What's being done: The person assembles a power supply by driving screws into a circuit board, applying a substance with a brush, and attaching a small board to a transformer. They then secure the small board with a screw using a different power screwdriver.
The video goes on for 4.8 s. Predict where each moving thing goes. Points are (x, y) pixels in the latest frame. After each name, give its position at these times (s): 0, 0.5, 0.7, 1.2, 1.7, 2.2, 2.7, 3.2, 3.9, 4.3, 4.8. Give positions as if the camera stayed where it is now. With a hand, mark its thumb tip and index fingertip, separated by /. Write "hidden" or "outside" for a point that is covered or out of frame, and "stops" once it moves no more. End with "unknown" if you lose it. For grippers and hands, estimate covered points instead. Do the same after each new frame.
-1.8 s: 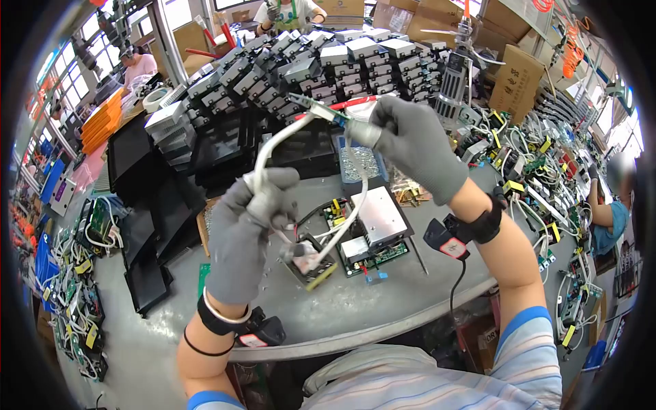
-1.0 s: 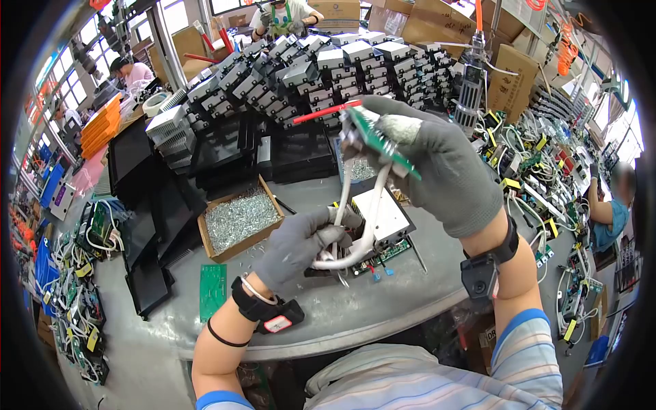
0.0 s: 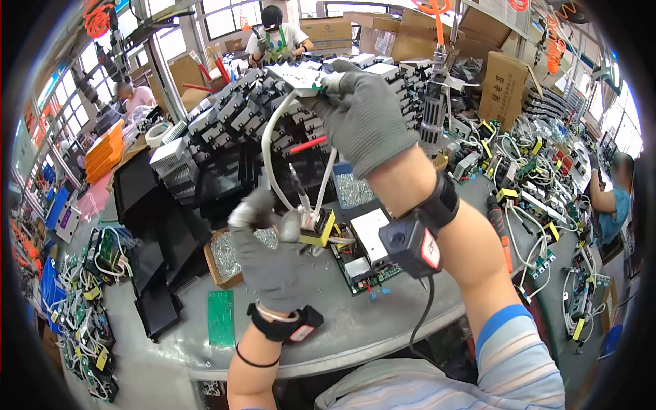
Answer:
small green circuit board with white cables: (302, 79) (389, 121) (417, 153) (392, 228) (358, 235) (344, 240) (323, 217) (320, 215) (365, 231) (358, 230) (328, 218)
yellow-topped transformer: (315, 228) (350, 254) (321, 258) (329, 284) (324, 274) stops
red-handled brush: (316, 142) (316, 142) (316, 142) (316, 142) (316, 142) (316, 142) (316, 142) (316, 142) (316, 142) (316, 142) (328, 112)
left hand: (302, 213)/(273, 187) (348, 206)/(359, 212) (331, 202)/(340, 221) (302, 230)/(324, 248) (310, 217)/(339, 193) (334, 183)/(318, 197) (320, 168)/(298, 182) (322, 165)/(299, 185) (330, 235)/(347, 205) (337, 246)/(342, 213) (317, 237)/(314, 222)
right hand: (305, 93)/(305, 79) (389, 95)/(339, 88) (417, 124)/(387, 152) (393, 212)/(375, 224) (364, 222)/(345, 225) (344, 221)/(349, 224) (319, 196)/(336, 208) (326, 197)/(336, 210) (376, 230)/(372, 236) (359, 220)/(359, 234) (339, 119)/(341, 116)

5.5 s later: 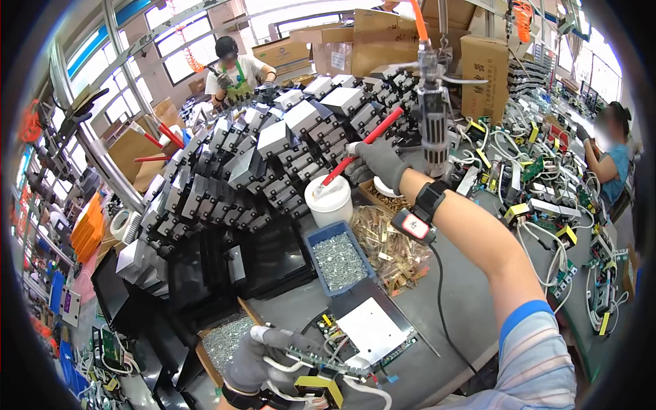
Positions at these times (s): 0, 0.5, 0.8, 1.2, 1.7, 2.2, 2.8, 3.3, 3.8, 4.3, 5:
small green circuit board with white cables: (326, 363) (313, 339) (316, 349) (326, 349) (323, 346) (322, 347) (318, 353) (311, 349) (323, 344) (330, 339) (317, 345)
yellow-topped transformer: (319, 393) (309, 398) (308, 400) (313, 400) (319, 402) (322, 402) (327, 404) (328, 404) (330, 406) (339, 402) (339, 403)
red-handled brush: (359, 150) (334, 180) (331, 260) (327, 258) (346, 320) (345, 324) (333, 335) (326, 328) (341, 334) (343, 329) (344, 329)
left hand: (287, 379)/(283, 339) (282, 357)/(288, 326) (287, 362)/(286, 337) (306, 365)/(296, 336) (307, 361)/(304, 328) (305, 353)/(305, 335) (318, 365)/(310, 340) (317, 354)/(304, 340) (317, 354)/(305, 337) (322, 346)/(311, 334) (314, 359)/(306, 332)
right hand: (350, 148)/(349, 158) (339, 149)/(331, 162) (348, 240)/(330, 231) (336, 260)/(332, 239) (349, 357)/(337, 338) (348, 352)/(334, 337) (341, 355)/(323, 346) (330, 352)/(322, 346) (336, 352)/(321, 334) (341, 341)/(333, 328) (347, 337)/(335, 332)

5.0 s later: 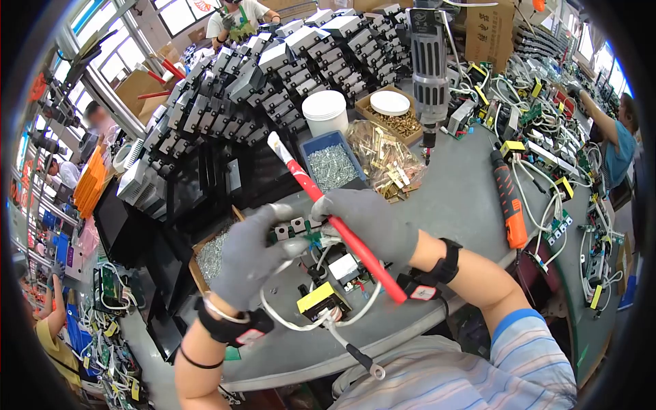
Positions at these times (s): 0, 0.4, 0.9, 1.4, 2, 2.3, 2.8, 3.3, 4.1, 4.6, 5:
small green circuit board with white cables: (302, 231) (309, 231) (318, 233) (317, 232) (323, 235) (329, 249) (331, 253) (331, 250) (330, 248) stops
yellow-topped transformer: (322, 303) (319, 304) (321, 304) (322, 305) (317, 306) (303, 310) (303, 311) (304, 311) (306, 309) stops
red-handled brush: (330, 213) (334, 218) (347, 208) (346, 215) (362, 198) (374, 143) (349, 137) (374, 130) (410, 130) (430, 129) (405, 130)
left hand: (298, 246)/(292, 217) (291, 240)/(287, 215) (290, 241)/(288, 224) (295, 234)/(293, 225) (308, 269)/(303, 244) (306, 274)/(312, 257) (312, 275)/(319, 261) (313, 275)/(320, 262) (312, 273)/(316, 260) (310, 269)/(313, 259) (311, 268)/(313, 258)
right hand: (333, 225)/(320, 214) (339, 228)/(324, 217) (345, 230)/(330, 215) (344, 231)/(335, 219) (350, 208)/(343, 187) (394, 105)/(375, 111) (329, 119)/(342, 124) (349, 133)/(363, 132) (407, 158)/(396, 151) (429, 151)/(411, 146) (384, 131)/(396, 131)

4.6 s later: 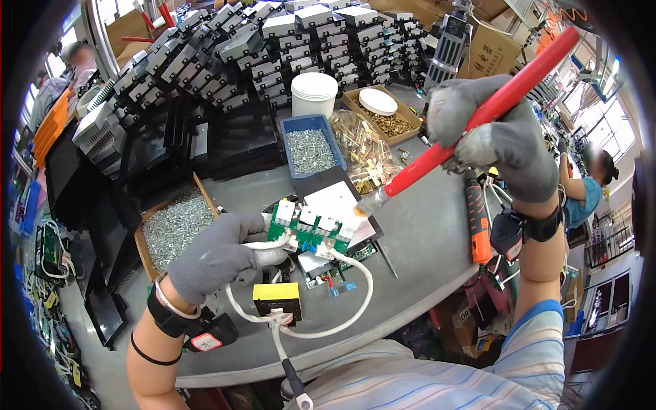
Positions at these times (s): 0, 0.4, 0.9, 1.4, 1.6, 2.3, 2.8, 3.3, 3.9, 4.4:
small green circuit board with white cables: (309, 230) (311, 232) (307, 227) (280, 265) (272, 236) (344, 254) (375, 276) (371, 277) (405, 345) (374, 315)
yellow-topped transformer: (277, 301) (276, 302) (277, 301) (273, 303) (269, 293) (285, 300) hidden hidden (231, 278) (231, 278)
red-handled brush: (469, 127) (445, 121) (454, 19) (297, 95) (298, 86) stops
small brass strip: hidden hidden hidden hidden hidden hidden hidden hidden (440, 315) (454, 284)
left hand: (288, 257)/(288, 246) (288, 255)/(288, 244) (288, 255)/(291, 239) (255, 287)/(260, 236) (251, 251)/(244, 214) (308, 261)/(331, 230) (338, 289)/(365, 259) (327, 296)/(351, 269) (373, 377)/(363, 330) (387, 277)/(350, 275)
right hand: (464, 148)/(447, 139) (431, 115)/(434, 120) (404, 27)/(409, 34) (298, 96)/(297, 92) (349, 127)/(348, 121) (416, 206)/(418, 205) (410, 325)/(408, 306) (403, 313)/(411, 302) (448, 321)/(439, 330) (457, 295)/(446, 293)

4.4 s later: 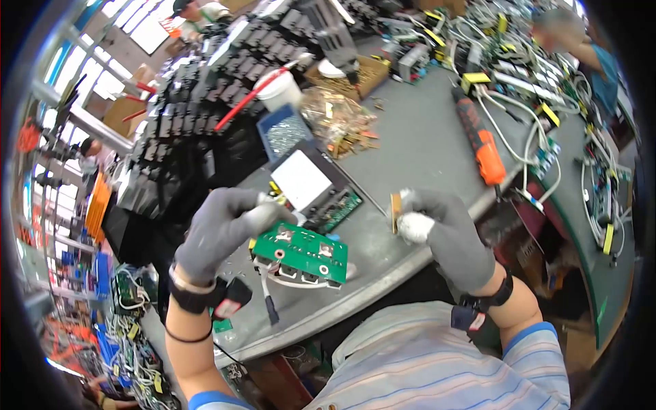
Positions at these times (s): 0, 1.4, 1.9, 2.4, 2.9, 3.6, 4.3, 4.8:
small green circuit board with white cables: (301, 254) (198, 314) (207, 314) (207, 316) (208, 315) (208, 309) (257, 186) (250, 279)
small brass strip: (396, 212) (194, 324) (193, 313) (193, 314) (189, 312) (192, 306) (212, 278) (233, 251)
left hand: (279, 215)/(282, 224) (196, 332)/(194, 326) (192, 320)/(195, 318) (195, 322)/(199, 323) (193, 318)/(191, 311) (198, 313)/(195, 314) (211, 155)/(238, 166) (231, 273)/(237, 265)
right hand: (399, 224)/(392, 224) (204, 327)/(203, 314) (218, 331)/(209, 322) (217, 332)/(210, 323) (217, 330)/(211, 322) (216, 318)/(213, 314) (264, 186)/(257, 182) (241, 257)/(243, 243)

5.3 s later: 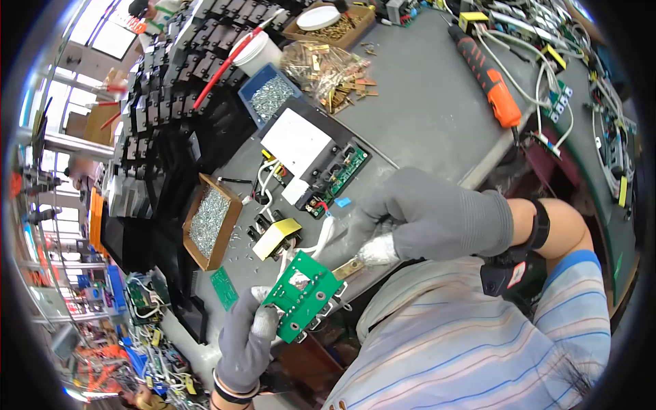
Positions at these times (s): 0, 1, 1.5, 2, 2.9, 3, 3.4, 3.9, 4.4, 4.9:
small green circuit board with white cables: (303, 296) (280, 346) (282, 327) (268, 317) (259, 356) (261, 354) (269, 338) (279, 334) stops
small brass strip: (347, 269) (299, 312) (308, 306) (295, 293) hidden hidden hidden (314, 311) (306, 293) (311, 310)
left hand: (273, 314)/(271, 296) (250, 342)/(270, 329) (251, 333)/(268, 315) (237, 318)/(259, 300) (228, 326)/(247, 317) (232, 327)/(252, 319) (232, 329)/(259, 317) (230, 319)/(260, 317) (232, 326)/(260, 322) (239, 324)/(269, 322)
right hand: (373, 250)/(355, 242) (314, 293)/(307, 292) (322, 284)/(312, 283) (313, 269)/(301, 267) (277, 290)/(269, 281) (282, 294)/(274, 287) (321, 313)/(314, 302) (344, 304)/(338, 296) (322, 296)/(333, 288) (343, 312)/(343, 303)

